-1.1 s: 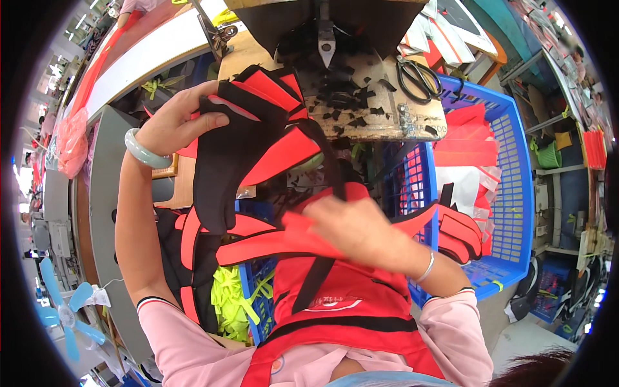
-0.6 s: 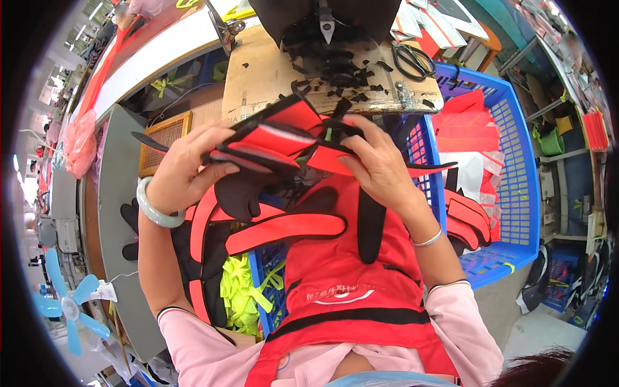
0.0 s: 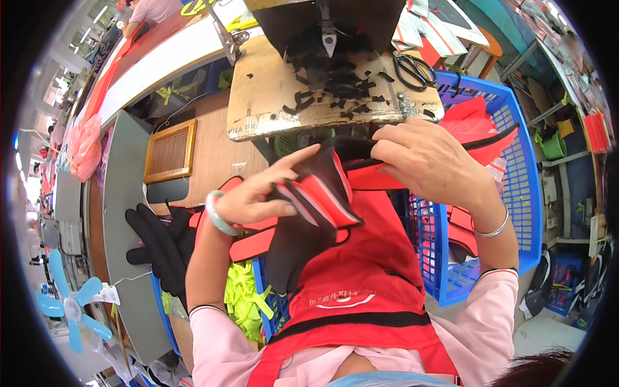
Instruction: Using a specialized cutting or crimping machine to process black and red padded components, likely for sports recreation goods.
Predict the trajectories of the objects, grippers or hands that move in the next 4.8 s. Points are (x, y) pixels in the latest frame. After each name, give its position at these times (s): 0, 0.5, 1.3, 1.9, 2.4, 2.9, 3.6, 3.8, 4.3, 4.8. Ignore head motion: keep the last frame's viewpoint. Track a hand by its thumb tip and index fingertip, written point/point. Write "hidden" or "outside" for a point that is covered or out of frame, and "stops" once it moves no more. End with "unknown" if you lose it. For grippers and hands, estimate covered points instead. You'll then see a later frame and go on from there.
bundle of black and red padded straps: (309, 203) (298, 166) (258, 101) (259, 93) (252, 88) (236, 87) (370, 266) (362, 262) (348, 203) (319, 214)
red padded strap set with black edging: (426, 163) (441, 148) (394, 92) (396, 87) (393, 84) (406, 78) (441, 129) (443, 134) (433, 157) (416, 202)
left hand: (292, 214)/(306, 183) (292, 165)/(299, 136) (254, 93)/(257, 71) (251, 86)/(247, 62) (252, 76)/(254, 49) (234, 78)/(235, 54) (354, 285)/(369, 262) (347, 276)/(351, 256) (326, 215)/(347, 191) (290, 234)/(309, 199)
right hand: (389, 169)/(386, 159) (410, 148)/(408, 137) (373, 88)/(370, 78) (373, 80)/(374, 72) (376, 82)/(375, 72) (394, 79)/(393, 69) (427, 119)/(427, 111) (431, 126)/(429, 115) (433, 153)/(417, 118) (426, 198)/(420, 178)

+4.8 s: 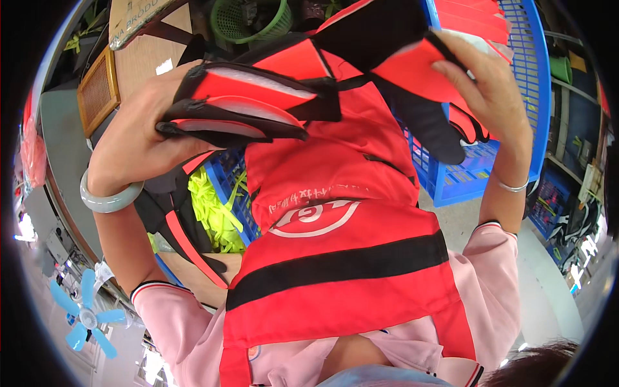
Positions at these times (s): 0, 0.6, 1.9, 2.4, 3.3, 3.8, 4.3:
bundle of black and red padded straps: (247, 102) (238, 172) hidden hidden (101, 41) (54, 152) outside
red padded strap set with black edging: (421, 73) (393, 150) hidden hidden (506, 97) stops
left hand: (208, 149)/(223, 82) (196, 201)/(216, 161) unknown
right hand: (439, 69)/(429, 37) (380, 139)/(382, 128) unknown

